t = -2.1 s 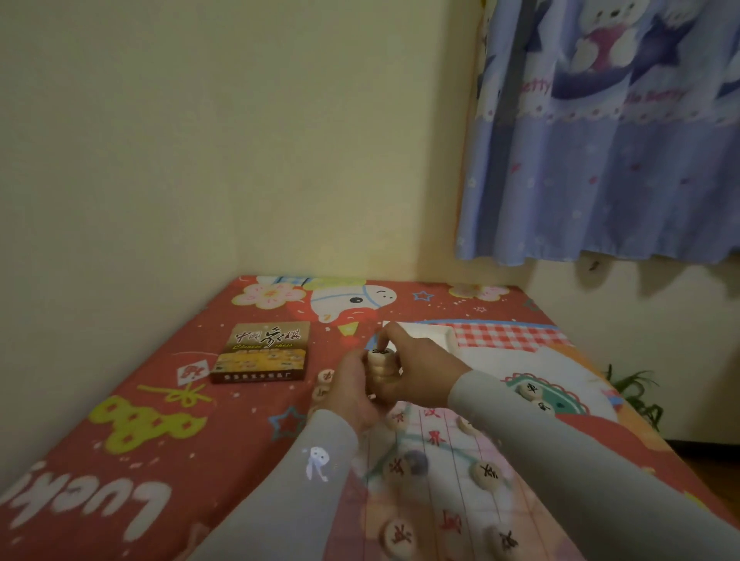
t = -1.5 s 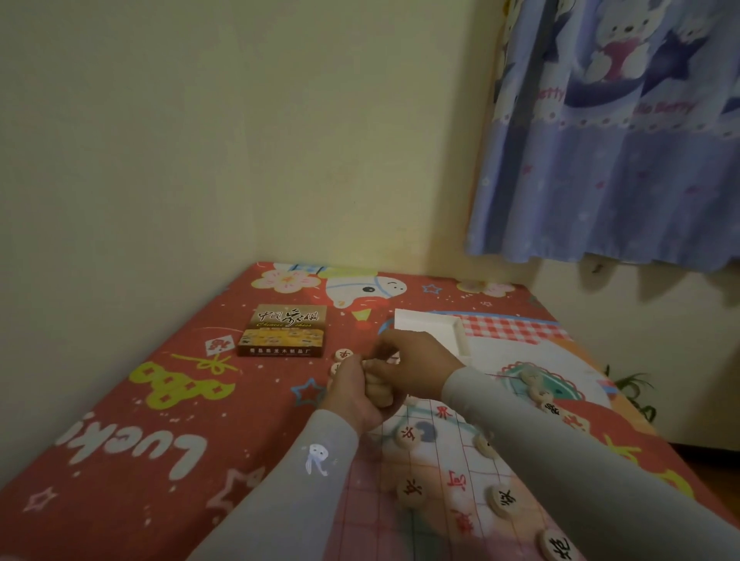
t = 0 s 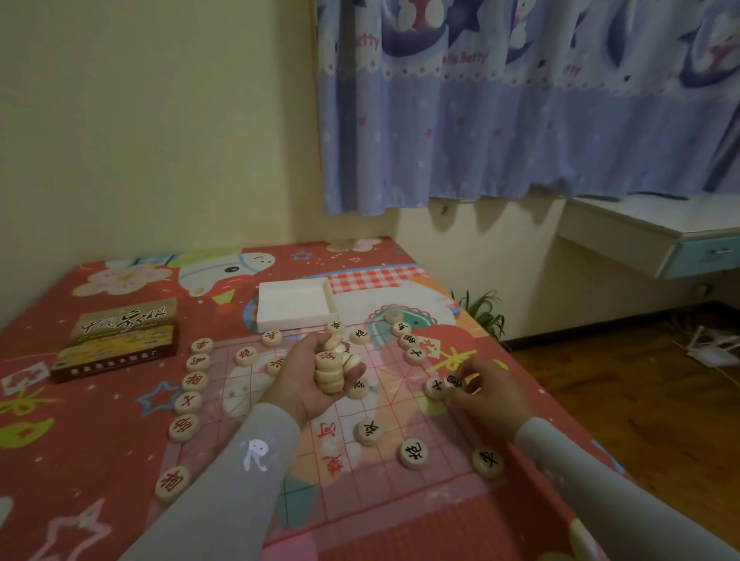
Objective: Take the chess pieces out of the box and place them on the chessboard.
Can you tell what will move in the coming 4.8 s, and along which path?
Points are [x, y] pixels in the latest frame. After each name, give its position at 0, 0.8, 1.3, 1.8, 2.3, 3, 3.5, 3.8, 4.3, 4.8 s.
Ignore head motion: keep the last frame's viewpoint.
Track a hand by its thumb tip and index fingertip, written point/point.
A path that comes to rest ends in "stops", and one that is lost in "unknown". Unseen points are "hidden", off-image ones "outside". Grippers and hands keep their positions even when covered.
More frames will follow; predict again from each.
handful of round wooden chess pieces: [334, 365] [375, 403] [362, 396] [344, 375] [361, 383] [370, 409] [272, 397] [224, 416] [236, 454] [264, 445]
black elephant chess piece: [454, 381] [453, 401] [451, 413] stops
black horse chess piece: hidden [388, 379] [393, 357] [444, 346] [468, 421] [469, 430] [469, 436] stops
red soldier chess piece: [328, 359] [371, 395] [356, 387] [340, 366] [356, 373] [370, 394] [329, 387] [300, 473] [279, 535] [279, 533]
red cannon chess piece: hidden hidden hidden hidden hidden hidden [267, 396] [221, 414] [232, 452] [265, 448]
left hand: [338, 335]/[351, 345] [400, 374]/[410, 386] [378, 358]/[394, 376] [353, 343]/[369, 354] [371, 349]/[383, 363] [380, 366]/[391, 386] [273, 359]/[290, 375] [218, 377]/[238, 385] [224, 409]/[251, 424] [263, 406]/[292, 415]
right hand: [445, 388]/[455, 382] [396, 373]/[398, 360] [390, 367]/[391, 343] [437, 352]/[440, 333] [458, 429]/[465, 417] [380, 398]/[392, 391] [324, 394]/[332, 387] [302, 484]/[301, 463] [274, 525]/[279, 497] [249, 478]/[261, 454]

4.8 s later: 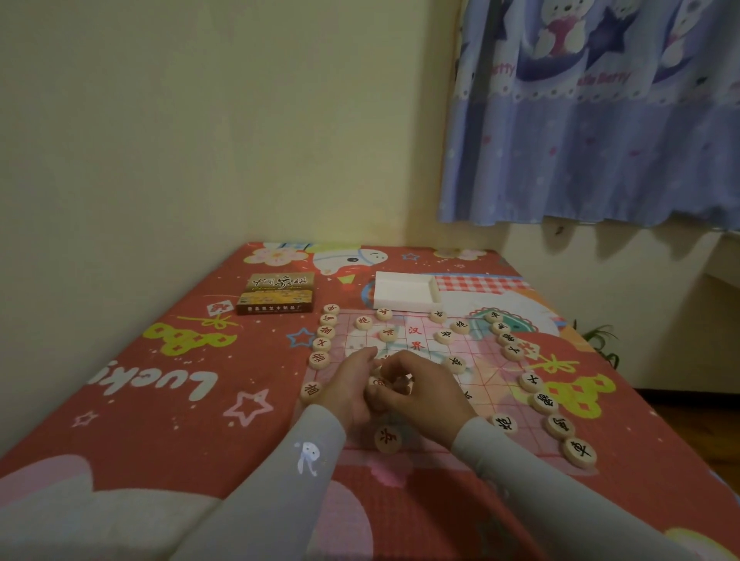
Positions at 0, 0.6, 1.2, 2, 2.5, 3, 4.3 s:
handful of round wooden chess pieces: [376, 379] [308, 352] [304, 367] [356, 378] [366, 371] [391, 381] [381, 389]
red cannon chess piece: [376, 383] [385, 362] [353, 418] stops
black soldier chess piece: hidden hidden hidden [386, 354] [455, 355] [477, 435] [476, 444]
red horse chess piece: hidden [300, 366] [296, 379] [348, 384] [356, 377] [381, 387] [375, 395]
left hand: [380, 349]/[400, 363] [301, 325]/[318, 337] [299, 333]/[316, 344] [355, 339]/[375, 357] [362, 335]/[382, 354] [390, 341]/[411, 365] [394, 371]/[397, 367]
right hand: [372, 387]/[380, 375] [385, 373]/[390, 362] [349, 404]/[354, 399] [384, 364]/[389, 346] [448, 360]/[455, 351] [473, 443]/[480, 430] [430, 393]/[438, 378]

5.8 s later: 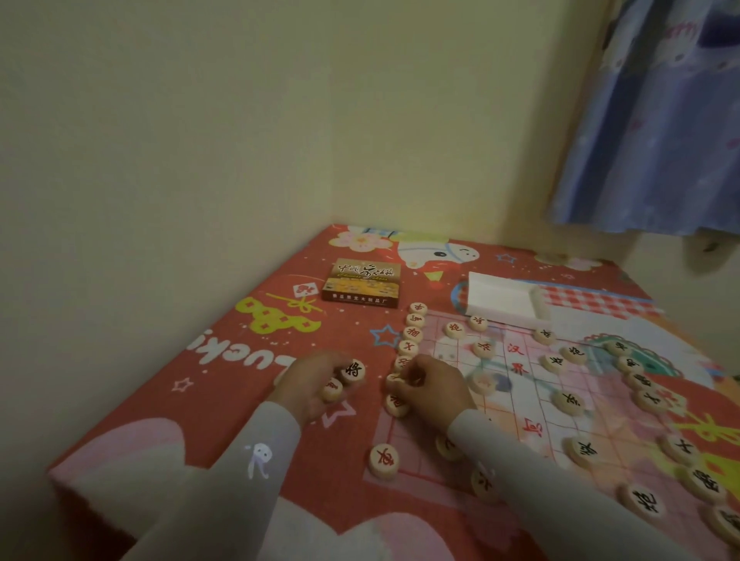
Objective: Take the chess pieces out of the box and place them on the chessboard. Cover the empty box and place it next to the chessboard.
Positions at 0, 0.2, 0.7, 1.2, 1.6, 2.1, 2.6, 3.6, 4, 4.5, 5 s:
handful of round wooden chess pieces: [343, 379] [341, 380] [369, 389] hidden hidden hidden hidden hidden hidden hidden hidden
red horse chess piece: [332, 390] [330, 391] [358, 397] [376, 397] [392, 404] [396, 426] [387, 432] hidden hidden hidden hidden
black general chess piece: [353, 370] [352, 371] [387, 379] [384, 385] [398, 391] [403, 414] [420, 401] [693, 427] [678, 423] hidden hidden
left hand: [352, 363]/[352, 365] [352, 361]/[353, 364] [387, 364]/[401, 368] [374, 338]/[402, 358] [362, 337]/[367, 361] [358, 379]/[351, 355] [355, 380]/[347, 357] [484, 363]/[473, 342] [550, 366]/[533, 349] [534, 336]/[519, 334] [492, 296]/[483, 298]
right hand: [391, 379]/[407, 380] [390, 375]/[398, 377] [377, 385]/[379, 361] [369, 396]/[363, 363] [383, 397]/[386, 378] [389, 422]/[390, 402] [404, 405]/[410, 385] [671, 429]/[670, 424] [657, 418]/[662, 418] [651, 419]/[655, 419] [588, 331]/[592, 336]

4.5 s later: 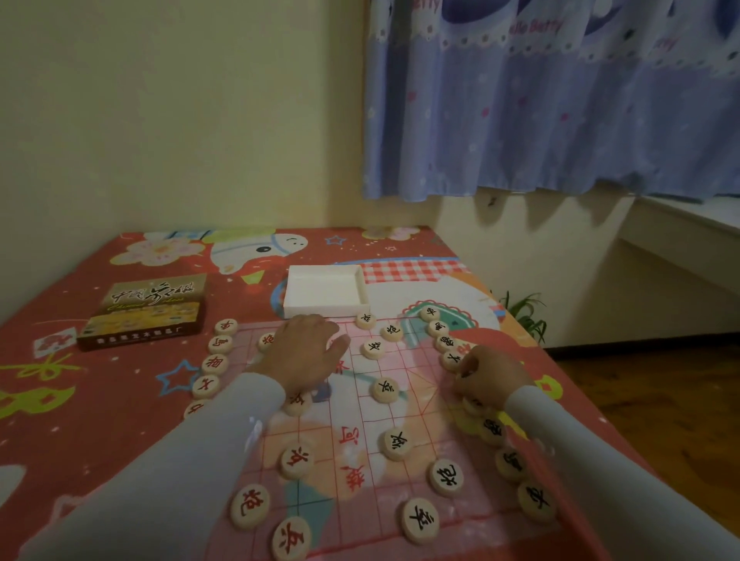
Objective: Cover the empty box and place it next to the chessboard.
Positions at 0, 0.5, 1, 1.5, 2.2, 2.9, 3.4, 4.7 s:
white box tray: [325, 289] [325, 289] [318, 285] [248, 273] [205, 270] [205, 270] [205, 270] [283, 265]
brown and yellow chess box lid: [147, 310] [147, 310] [147, 310] [147, 310] [142, 314] [210, 261] [249, 278] [302, 268]
left hand: [345, 333]/[337, 331] [304, 297]/[300, 299] [295, 295]/[291, 290] [222, 280]/[221, 289] [105, 311]/[91, 314] [181, 268]/[175, 259] [218, 280]/[218, 272] [288, 289]/[287, 276]
right hand: [456, 383]/[460, 380] [397, 312]/[403, 315] [344, 285]/[357, 299] [279, 281]/[297, 287] [159, 307]/[172, 308] [233, 258]/[228, 256] [274, 274]/[273, 268] [322, 279]/[328, 282]

